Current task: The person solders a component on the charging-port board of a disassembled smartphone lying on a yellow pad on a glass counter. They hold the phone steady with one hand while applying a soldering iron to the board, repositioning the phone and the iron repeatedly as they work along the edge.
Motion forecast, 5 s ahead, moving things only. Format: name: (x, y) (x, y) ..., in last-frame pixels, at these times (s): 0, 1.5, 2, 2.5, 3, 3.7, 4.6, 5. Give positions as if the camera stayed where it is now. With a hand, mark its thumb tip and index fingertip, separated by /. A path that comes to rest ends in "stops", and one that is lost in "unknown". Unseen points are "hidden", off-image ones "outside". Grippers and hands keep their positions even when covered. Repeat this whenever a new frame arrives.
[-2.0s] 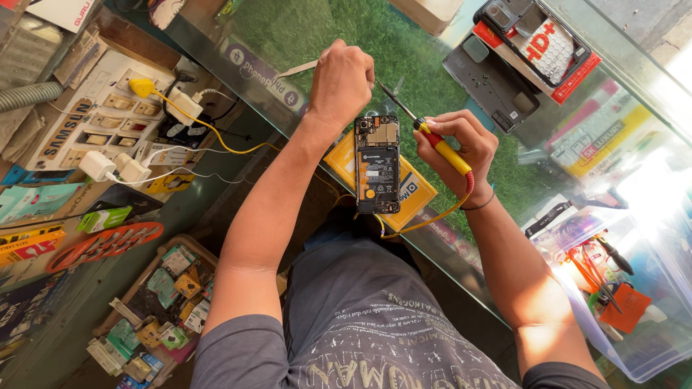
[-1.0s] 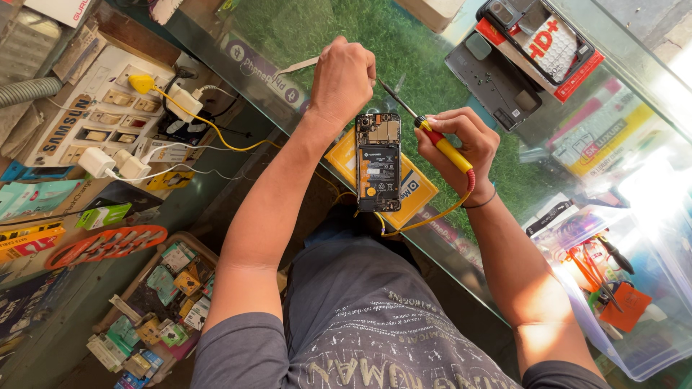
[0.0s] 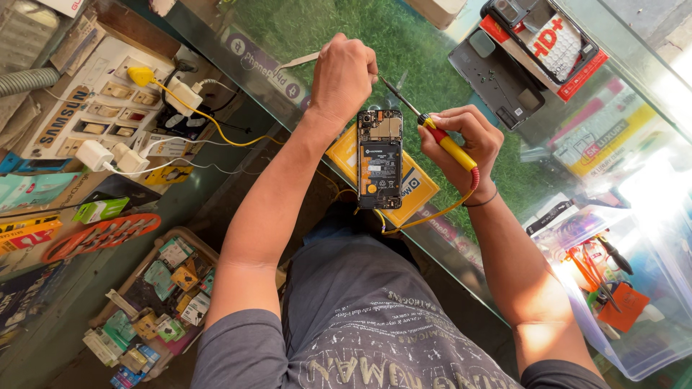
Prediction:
yellow and red soldering iron: (429, 124) (432, 120) (435, 118) (434, 117) (453, 125) (498, 224) (487, 265) (485, 270)
left hand: (379, 63)/(379, 66) (371, 66)/(373, 47) (326, 121)/(325, 103) (331, 146)/(330, 133) (335, 149)/(333, 136) (363, 192)/(361, 182) (373, 212)/(379, 195) (377, 207)/(379, 192)
right hand: (424, 127)/(437, 123) (429, 123)/(444, 121) (432, 122)/(445, 119) (432, 120)/(446, 118) (461, 123)/(470, 127) (511, 223)/(502, 230) (494, 272)/(503, 267) (489, 275)/(500, 270)

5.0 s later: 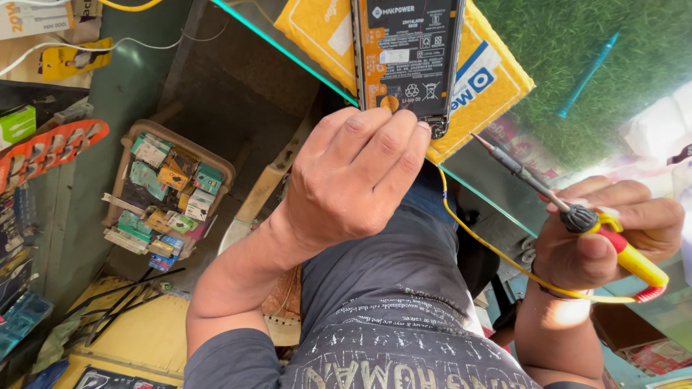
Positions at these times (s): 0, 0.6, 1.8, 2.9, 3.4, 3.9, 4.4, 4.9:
yellow and red soldering iron: (584, 223) (574, 218) (574, 218) (567, 215) stops
left hand: (412, 148)/(419, 120) (410, 136)/(429, 109) (423, 131)/(439, 95) (425, 127)/(441, 91) (421, 121)/(442, 91) (419, 127)/(442, 89) (433, 131)/(446, 92) (435, 127)/(447, 91)
right hand: (598, 241)/(609, 220) (583, 234)/(608, 212) (587, 232)/(610, 207) (578, 229)/(604, 208) stops

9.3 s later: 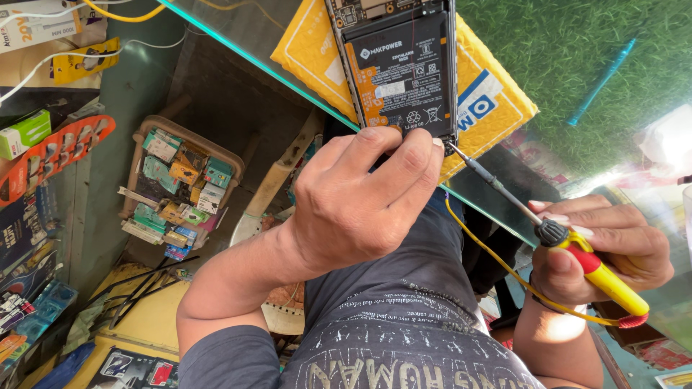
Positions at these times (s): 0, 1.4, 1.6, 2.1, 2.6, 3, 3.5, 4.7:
yellow and red soldering iron: (556, 236) (553, 236) (552, 236) (552, 235) (552, 234) (553, 234) hidden (609, 224)

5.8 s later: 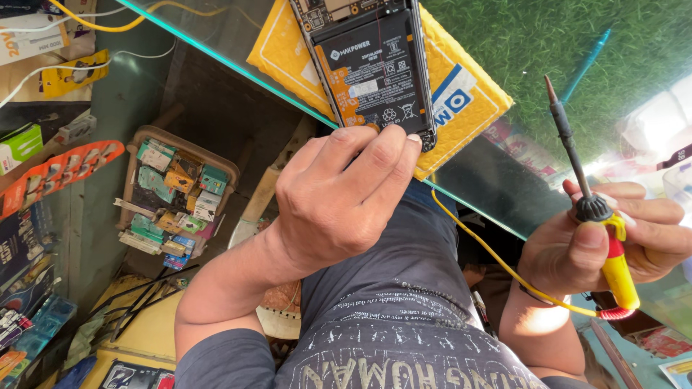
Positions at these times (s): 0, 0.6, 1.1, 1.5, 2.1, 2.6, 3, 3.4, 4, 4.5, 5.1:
yellow and red soldering iron: (594, 213) (581, 222) (587, 209) (586, 204) (584, 205) (583, 205) (583, 205) (588, 202) (589, 206) (590, 204) (601, 208)
right hand: (594, 226)/(629, 222) (586, 241)/(618, 227) (593, 222)/(622, 217) (587, 216)/(624, 215) (581, 219)/(615, 218) (581, 217)/(615, 218) (581, 216)/(613, 219) (587, 214)/(615, 216) (595, 216)/(622, 217) (596, 212)/(624, 216) (618, 221)/(619, 216)

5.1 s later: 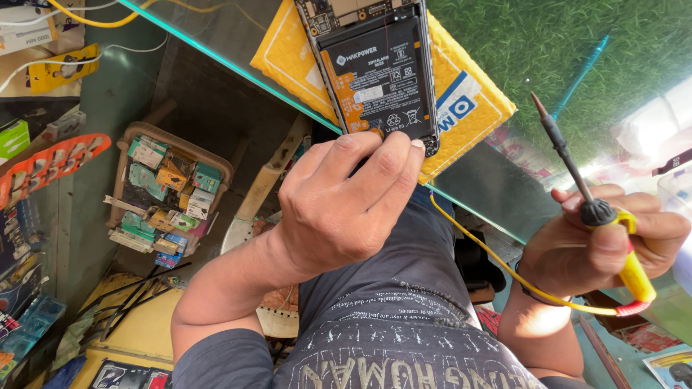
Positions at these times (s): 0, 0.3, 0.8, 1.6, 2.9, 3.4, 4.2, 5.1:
yellow and red soldering iron: (600, 216) (622, 224) (643, 231) (546, 235) (539, 234) (539, 233) (537, 231) (571, 239)
left hand: (405, 168)/(413, 139) (401, 171)/(408, 141) (399, 175)/(403, 145) (397, 172)/(404, 144) (387, 172)/(401, 142) (388, 172)/(402, 141) (388, 172)/(402, 140) (388, 169)/(394, 145)
right hand: (617, 229)/(617, 224) (653, 242)/(620, 230) (658, 244)/(642, 225) (557, 252)/(591, 230) (549, 245)/(585, 225) (545, 243)/(587, 224) (543, 240)/(585, 223) (581, 263)/(608, 228)

